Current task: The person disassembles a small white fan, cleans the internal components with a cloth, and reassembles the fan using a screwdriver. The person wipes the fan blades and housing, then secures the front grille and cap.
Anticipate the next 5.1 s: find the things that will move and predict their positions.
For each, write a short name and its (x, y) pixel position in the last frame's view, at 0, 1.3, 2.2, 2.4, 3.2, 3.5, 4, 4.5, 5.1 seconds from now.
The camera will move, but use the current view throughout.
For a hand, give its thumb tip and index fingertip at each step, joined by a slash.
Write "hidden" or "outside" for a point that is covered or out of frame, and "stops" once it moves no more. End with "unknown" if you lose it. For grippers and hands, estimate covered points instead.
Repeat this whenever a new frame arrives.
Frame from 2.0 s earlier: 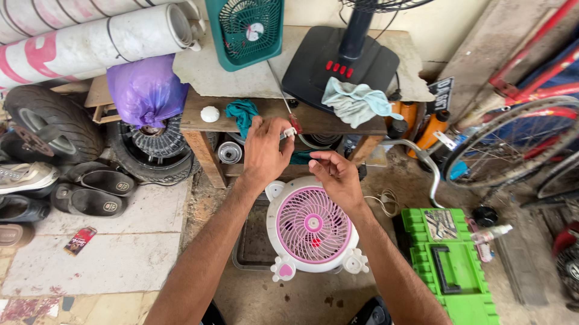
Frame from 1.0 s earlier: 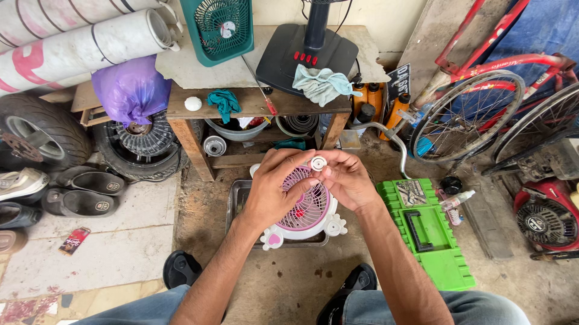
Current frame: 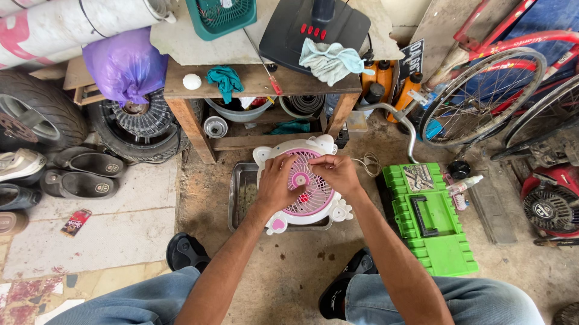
red-handled screwdriver: (263, 64) (263, 64) (263, 64) (263, 64) (271, 62) (327, 64) (380, 115) (338, 169) (334, 141)
left hand: (306, 189)/(297, 155) (306, 203)/(291, 165) (287, 165)/(285, 153) (272, 122)/(271, 111) (264, 103)/(266, 90) (269, 100)/(269, 93) (301, 131)/(294, 129) (292, 176)/(291, 175) (298, 179)/(300, 175)
right hand: (313, 169)/(310, 162) (306, 183)/(299, 176) (304, 167)/(300, 152) (297, 140)/(295, 126) (292, 90)/(297, 90) (329, 69)/(333, 69) (399, 75)/(389, 73) (328, 139)/(323, 136) (338, 122)/(332, 115)

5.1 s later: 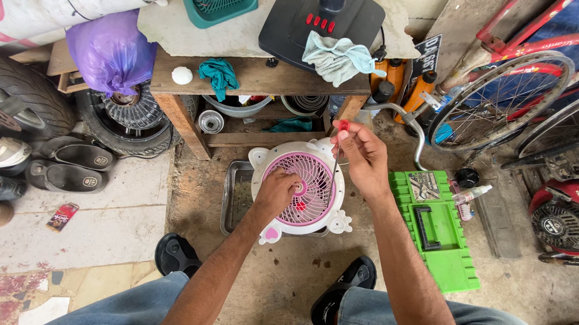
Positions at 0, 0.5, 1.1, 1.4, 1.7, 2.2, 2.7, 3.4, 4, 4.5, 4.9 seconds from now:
red-handled screwdriver: (337, 158) (338, 156) (325, 160) (322, 157) (321, 157) (318, 157) (326, 153) (328, 155) (320, 159) (314, 162) (316, 162)
right hand: (343, 134)/(336, 126) (342, 135)/(335, 126) (337, 140)/(338, 126) (336, 141)/(337, 127) (336, 141)/(336, 128) (333, 144)/(333, 130) (346, 136)/(346, 124) (346, 138)/(345, 125) (334, 145)/(335, 130) (324, 153)/(325, 139) (327, 152)/(326, 137)

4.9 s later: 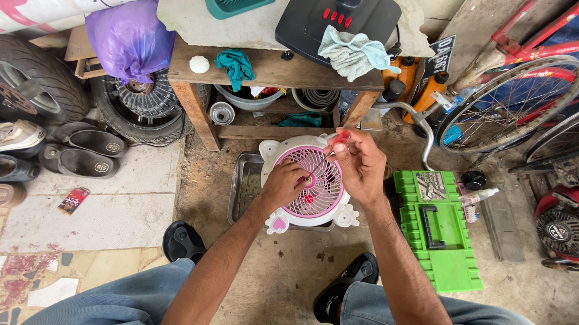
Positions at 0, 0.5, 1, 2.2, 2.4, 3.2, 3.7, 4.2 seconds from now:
small round white plastic cap: hidden hidden (316, 155) (313, 152) (312, 148) (306, 141) (326, 147) (326, 146)
red-handled screwdriver: (329, 153) (366, 149) (353, 193) (347, 156) (330, 166) (334, 166) (363, 173) (357, 171)
left hand: (307, 184)/(306, 178) (306, 178)/(306, 170) (314, 159)/(315, 148) (312, 145)/(324, 135) (305, 144)/(320, 134) (300, 133)/(307, 133) (320, 149)/(323, 136) (320, 152)/(322, 138)
right hand: (339, 146)/(339, 131) (393, 124)/(388, 113) (329, 154)/(330, 164) (322, 152)/(326, 142) (314, 165)/(316, 158) (317, 165)/(319, 161) (334, 160)/(337, 150) (332, 156)/(337, 147)

